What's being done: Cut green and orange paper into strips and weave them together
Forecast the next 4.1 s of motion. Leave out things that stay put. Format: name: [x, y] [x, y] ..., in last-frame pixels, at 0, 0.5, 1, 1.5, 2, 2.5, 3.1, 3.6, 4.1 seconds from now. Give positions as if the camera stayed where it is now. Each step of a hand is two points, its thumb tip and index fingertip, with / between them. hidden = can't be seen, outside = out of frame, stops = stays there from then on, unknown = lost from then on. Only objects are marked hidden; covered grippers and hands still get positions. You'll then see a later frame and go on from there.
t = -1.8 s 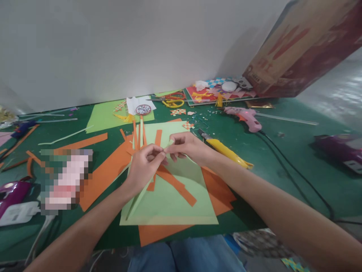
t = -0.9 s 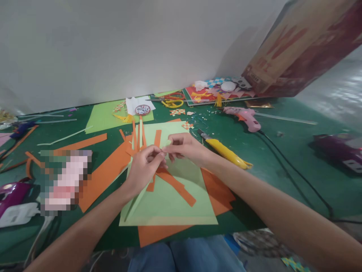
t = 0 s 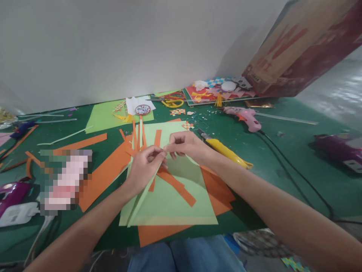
light green paper strip: [151, 181] [153, 182] [161, 188] [162, 189] [161, 189] [159, 189] [171, 195] [169, 195] [164, 193]
left hand: [167, 152]/[166, 158] [167, 152]/[167, 157] [166, 148]/[173, 157] [166, 147]/[174, 157] [169, 151]/[174, 157] [168, 152]/[169, 159] [172, 158]/[176, 160] [175, 158]/[174, 163] [172, 155]/[173, 162]

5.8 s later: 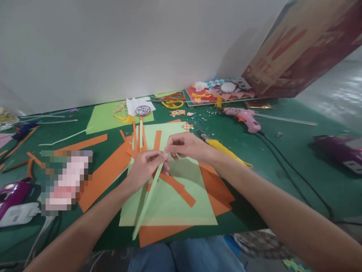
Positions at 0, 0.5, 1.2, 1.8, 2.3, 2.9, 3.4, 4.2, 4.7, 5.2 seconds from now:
light green paper strip: [152, 187] [157, 173] [168, 148] [167, 145] [183, 121] [175, 141] [168, 166] stops
orange paper strip: [165, 176] [165, 176] [165, 176] [165, 176] [165, 176] [165, 176] [165, 176] [152, 166] [151, 171] [150, 161]
left hand: [170, 154]/[169, 165] [169, 154]/[170, 164] [168, 153]/[170, 164] [168, 152]/[170, 163] [168, 151]/[170, 162] [153, 143]/[156, 147] [149, 140]/[151, 142] [143, 141]/[147, 141] [145, 143]/[149, 143] [143, 143]/[149, 150]
right hand: [162, 150]/[171, 153] [163, 149]/[176, 150] [170, 130]/[183, 137] [166, 136]/[176, 144] [176, 122]/[187, 133] [168, 143]/[181, 148] [153, 178]/[159, 165] [155, 167]/[159, 166] [156, 175]/[158, 170] [158, 155]/[160, 161]

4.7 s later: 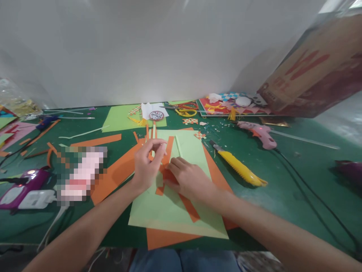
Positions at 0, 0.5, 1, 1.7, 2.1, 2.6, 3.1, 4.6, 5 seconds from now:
orange paper strip: [167, 172] [175, 161] [172, 154] [167, 156] [179, 173] [185, 169] [180, 168] [170, 164] [177, 155]
left hand: [164, 145]/[167, 145] [163, 144]/[167, 152] [167, 140]/[165, 152] [167, 139]/[166, 147] [181, 154]/[176, 162] [186, 161]/[181, 169] [184, 155]/[185, 166] [181, 158]/[180, 168] [179, 158]/[181, 169]
right hand: [167, 177]/[169, 173] [173, 158]/[173, 164] [170, 157]/[176, 164] [171, 153]/[174, 164] [176, 147]/[181, 154] [181, 141]/[185, 149] [180, 144]/[186, 151] [179, 147]/[188, 155] [178, 149]/[184, 154]

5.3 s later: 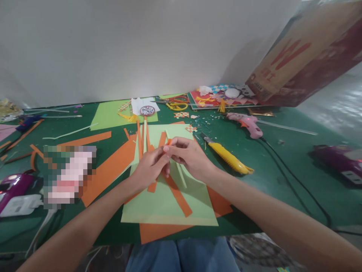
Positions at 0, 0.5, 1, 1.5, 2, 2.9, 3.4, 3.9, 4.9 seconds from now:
orange paper strip: [166, 147] [166, 147] [167, 147] [167, 147] [168, 147] [169, 150] [167, 150] [161, 158] [167, 152]
right hand: [164, 147]/[172, 151] [164, 146]/[173, 150] [164, 147]/[172, 151] [165, 145]/[175, 152] [165, 145]/[172, 153] [169, 140]/[182, 148] [165, 145]/[176, 150] [164, 147]/[174, 154] [167, 141]/[180, 148]

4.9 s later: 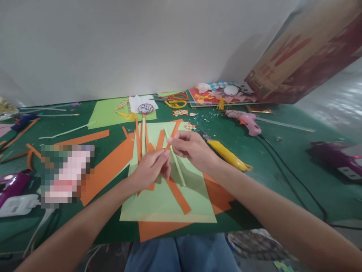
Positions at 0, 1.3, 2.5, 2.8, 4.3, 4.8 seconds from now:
orange paper strip: [166, 150] [169, 146] [172, 140] [171, 137] [176, 130] [178, 126]
right hand: [165, 139]/[178, 146] [165, 141]/[177, 146] [164, 145]/[176, 149] [163, 148]/[173, 151] [164, 145]/[176, 149] [164, 143]/[177, 147]

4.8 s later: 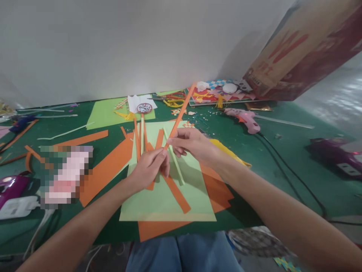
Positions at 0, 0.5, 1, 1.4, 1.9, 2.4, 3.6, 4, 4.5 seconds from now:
orange paper strip: [176, 125] [180, 122] [183, 119] [187, 114] [185, 113] [180, 116] [183, 117] [178, 123] [174, 130]
left hand: [166, 150]/[166, 167] [167, 151]/[167, 168] [167, 151]/[168, 168] [165, 149]/[168, 163] [169, 150]/[170, 161] [167, 150]/[169, 161] [167, 152]/[168, 164] stops
right hand: [162, 142]/[175, 147] [163, 143]/[178, 146] [164, 142]/[180, 146] [166, 139]/[181, 145] [163, 143]/[179, 147] [162, 148]/[173, 151] [167, 142]/[178, 144] [164, 145]/[175, 147] [164, 152]/[172, 151]

